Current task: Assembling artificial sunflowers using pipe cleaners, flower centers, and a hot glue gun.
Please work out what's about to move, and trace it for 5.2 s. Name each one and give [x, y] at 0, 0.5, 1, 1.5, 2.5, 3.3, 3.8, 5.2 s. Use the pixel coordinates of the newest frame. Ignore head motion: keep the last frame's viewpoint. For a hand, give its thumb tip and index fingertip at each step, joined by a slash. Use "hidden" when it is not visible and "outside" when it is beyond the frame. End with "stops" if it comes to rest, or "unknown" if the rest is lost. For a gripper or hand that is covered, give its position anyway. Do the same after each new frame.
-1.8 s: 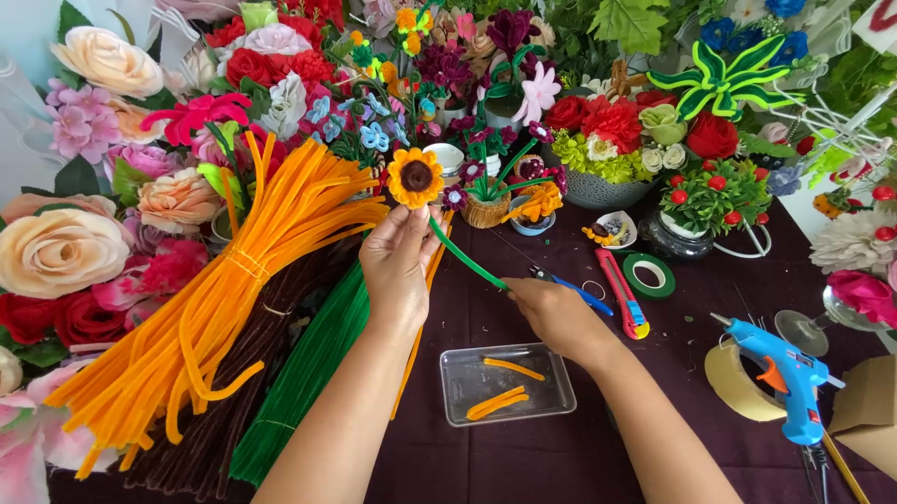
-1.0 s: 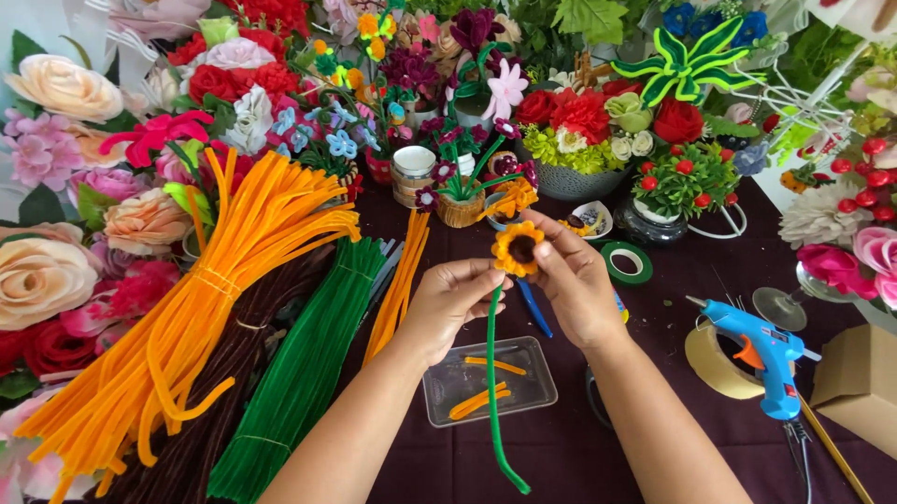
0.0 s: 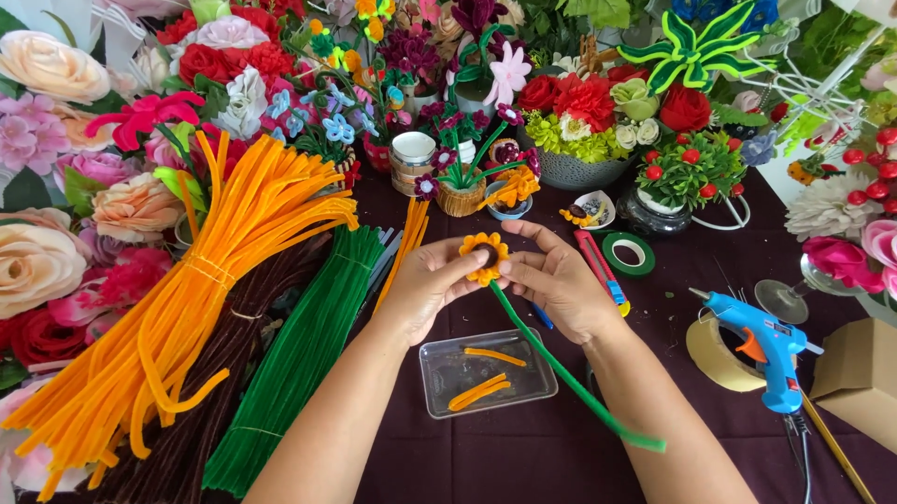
pipe cleaner sunflower with green stem: [485, 259] [450, 233] [433, 225] [469, 243] [487, 260] [484, 253] [477, 249] [488, 266]
left hand: [493, 254]/[494, 243] [458, 234]/[449, 219] [433, 225]/[424, 220] [475, 244]/[457, 227] [505, 266]/[476, 217] [495, 254]/[466, 207] [489, 245]/[479, 218] [479, 252]/[496, 249]
right hand: [499, 273]/[504, 228] [610, 210]/[592, 198] [792, 253]/[719, 230] [513, 248]/[498, 241] [511, 255]/[502, 261] [504, 259]/[497, 257] [496, 261]/[488, 262] [507, 260]/[502, 236]

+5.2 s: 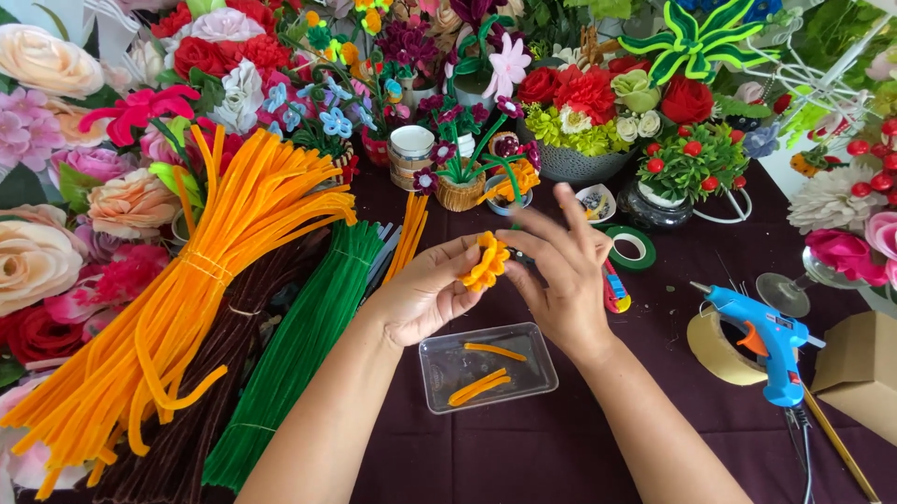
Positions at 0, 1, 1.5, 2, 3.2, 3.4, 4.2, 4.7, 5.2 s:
pipe cleaner sunflower with green stem: [486, 262] [491, 244] [485, 235] [479, 237] [483, 229] [483, 229] [491, 231] [518, 218] [454, 221]
left hand: [477, 248]/[494, 245] [497, 256]/[490, 235] [488, 251]/[480, 227] [479, 247]/[467, 232] [481, 246]/[473, 221] [479, 248]/[472, 224] [480, 250]/[482, 224] [515, 265]/[506, 237] [468, 240]/[468, 222]
right hand: [505, 256]/[499, 231] [506, 249]/[510, 253] [503, 254]/[493, 248] [492, 265]/[493, 253] [491, 263]/[492, 248] [493, 261]/[490, 247] [490, 259]/[490, 248] [518, 249]/[527, 237] [478, 270]/[477, 263]

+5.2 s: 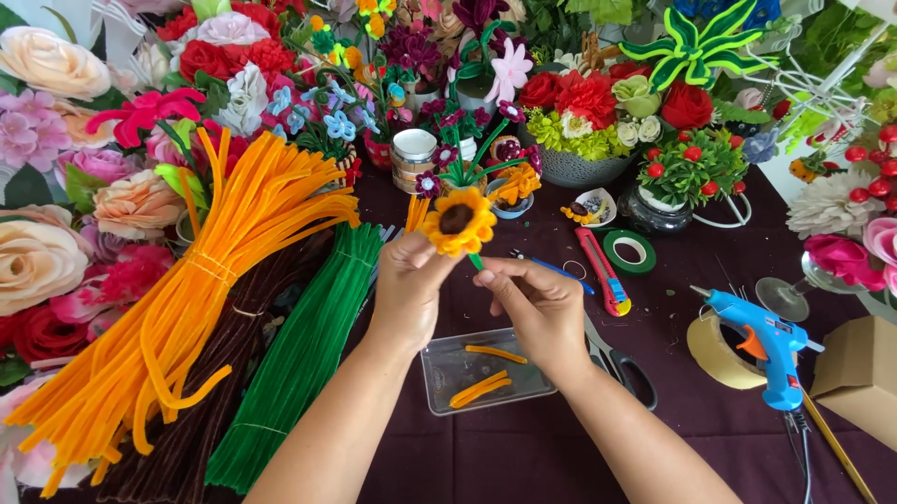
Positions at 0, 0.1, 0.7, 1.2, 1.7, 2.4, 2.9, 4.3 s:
pipe cleaner sunflower with green stem: [458, 223] [449, 217] [410, 198] [488, 237] [507, 261] [520, 279] [523, 298] [472, 250]
left hand: [472, 241]/[472, 224] [464, 233]/[466, 216] [431, 215]/[434, 201] [478, 242]/[476, 249] [496, 258]/[492, 269] [518, 278]/[511, 274] [520, 294]/[513, 291] [481, 258]/[482, 253]
right hand: [481, 271]/[480, 265] [482, 273]/[479, 265] [476, 262]/[473, 265] [489, 274]/[524, 226] [503, 276]/[513, 243] [501, 275]/[498, 268] [499, 266]/[492, 250] [489, 270]/[486, 267]

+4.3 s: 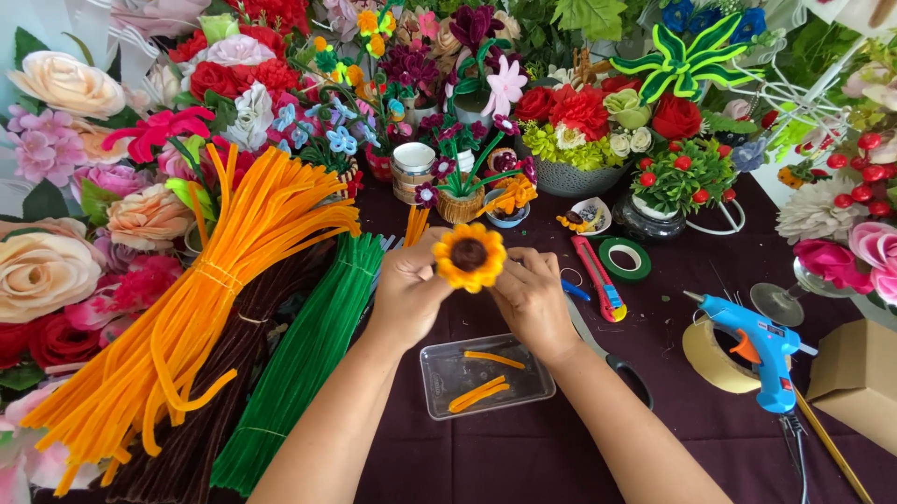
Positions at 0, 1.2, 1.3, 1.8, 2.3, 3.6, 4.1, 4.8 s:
pipe cleaner sunflower with green stem: [469, 258] [260, 174] [289, 162] [445, 197] [454, 204] [326, 179] [348, 204] [406, 188]
left hand: [477, 264]/[478, 259] [325, 200]/[321, 177] [348, 199]/[353, 179] [462, 247]/[475, 242] [471, 254]/[484, 248] [376, 212]/[374, 198] [366, 215]/[364, 206] [425, 220]/[424, 214]
right hand: [486, 277]/[483, 274] [479, 281]/[476, 281] [481, 275]/[479, 277] [480, 278]/[489, 249] [521, 244]/[512, 280] [473, 312]/[453, 316] [791, 420]/[772, 424] [832, 445]/[824, 459]

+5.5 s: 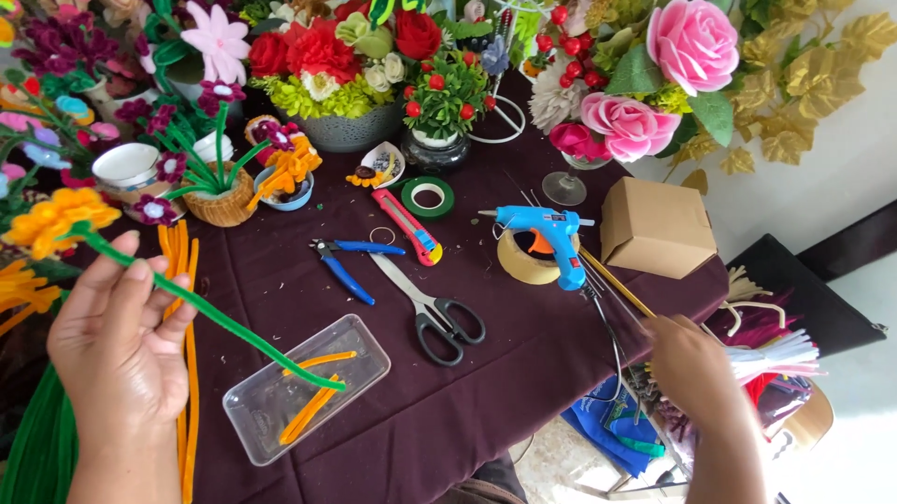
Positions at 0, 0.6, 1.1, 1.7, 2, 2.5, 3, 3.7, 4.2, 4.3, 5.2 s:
pipe cleaner sunflower with green stem: [63, 224] [157, 212] [140, 212] [127, 225] [129, 234] [105, 236] [123, 235] [168, 234] [176, 238] [179, 235] [168, 253]
thin metal stem wire: [690, 319] [383, 261] [231, 308] [214, 314] [217, 318] [217, 349] [230, 347] [223, 366] [245, 362] [243, 363] [247, 344]
left hand: [143, 262]/[133, 240] [215, 263]/[199, 224] [184, 265]/[173, 228] [157, 268]/[161, 237] [152, 266]/[168, 239] [147, 262]/[153, 243] [162, 259]/[172, 244] [192, 268]/[212, 254] [202, 263]/[210, 241] [205, 265]/[211, 247] [180, 269]/[145, 236]
right hand: [672, 343]/[643, 323] [431, 358]/[414, 345] [292, 353]/[284, 341] [280, 353]/[269, 340] [282, 356]/[267, 343] [286, 311]/[269, 314] [217, 309]/[203, 310] [223, 304]/[216, 313] [230, 297]/[230, 302] [228, 300]/[222, 299] [238, 294]/[228, 283]

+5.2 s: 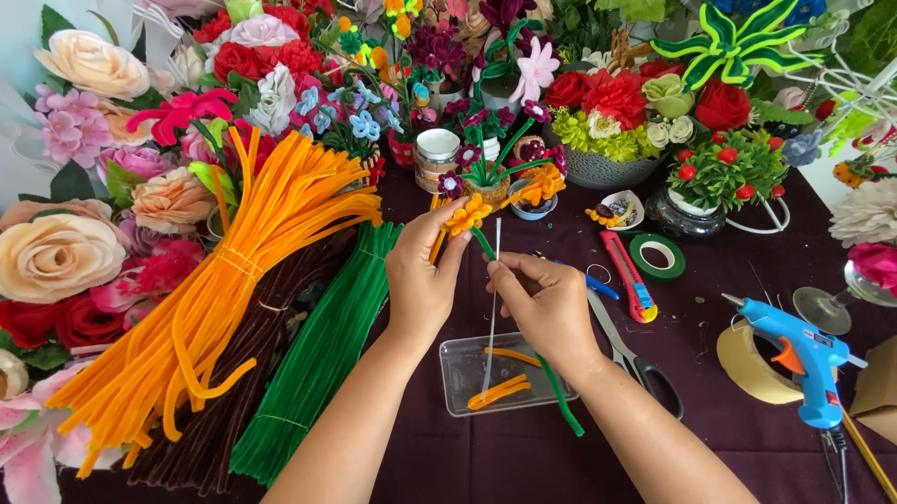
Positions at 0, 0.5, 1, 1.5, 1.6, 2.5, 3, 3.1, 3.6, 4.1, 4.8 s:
pipe cleaner sunflower with green stem: [467, 217] [457, 218] [461, 217] [476, 230] [475, 228] [509, 239] [516, 244] stops
thin metal stem wire: [493, 311] [593, 252] [518, 262] [546, 301] stops
blue hot glue gun: [805, 350] [805, 350] [805, 350] [805, 350] [805, 350] [805, 350] [805, 350] [805, 350] [809, 345] [722, 331] [619, 316]
left hand: [468, 232]/[463, 199] [460, 235]/[460, 203] [453, 232]/[459, 201] [466, 241]/[483, 214] [467, 242]/[478, 209] [498, 253]/[502, 240] [518, 269]/[517, 248] [519, 267]/[520, 249] [517, 269]/[520, 250] [515, 268]/[516, 245] [517, 278]/[526, 245]
right hand: [496, 269]/[489, 257] [646, 206]/[619, 197] [510, 263]/[499, 252] [491, 257]/[492, 236] [494, 259]/[492, 246] [497, 291]/[509, 288] [754, 343]/[761, 338] [816, 367]/[846, 380] [814, 372]/[806, 396] [677, 378]/[663, 401] [602, 349]/[596, 320]

